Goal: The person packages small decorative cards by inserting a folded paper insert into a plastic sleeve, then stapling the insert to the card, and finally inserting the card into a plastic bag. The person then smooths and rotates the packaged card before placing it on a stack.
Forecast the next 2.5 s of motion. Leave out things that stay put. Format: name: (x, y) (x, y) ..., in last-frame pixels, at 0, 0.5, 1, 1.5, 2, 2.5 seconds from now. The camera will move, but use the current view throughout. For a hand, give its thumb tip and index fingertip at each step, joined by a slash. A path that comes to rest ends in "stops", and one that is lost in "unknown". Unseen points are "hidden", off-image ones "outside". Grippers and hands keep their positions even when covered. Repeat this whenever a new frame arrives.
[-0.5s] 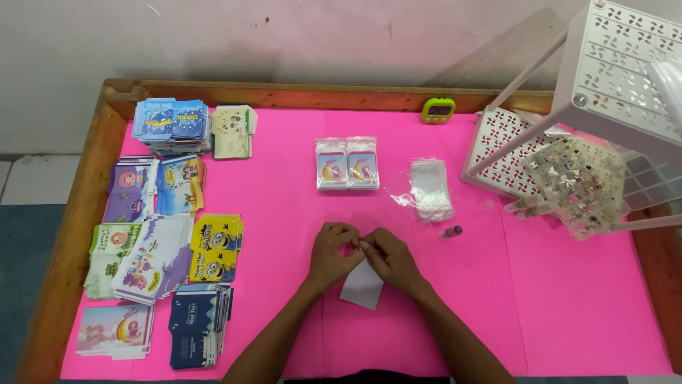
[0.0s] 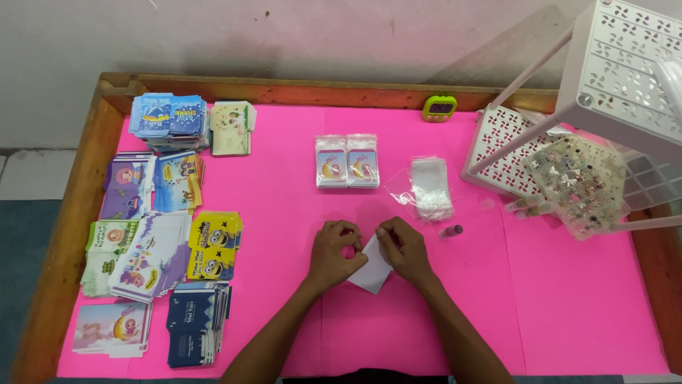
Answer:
pastel printed paper card with white back: (371, 266) (373, 264) (353, 237) (361, 225) (371, 233) (369, 226)
left hand: (359, 255)/(357, 255) (367, 250)/(369, 242) (336, 220)/(342, 219) (347, 226)/(347, 219) (358, 247)/(361, 224) (355, 236)/(353, 231)
right hand: (381, 228)/(379, 236) (381, 229)/(379, 235) (386, 229)/(378, 217) (368, 241)/(373, 235) (368, 231)/(375, 224) (365, 240)/(386, 213)

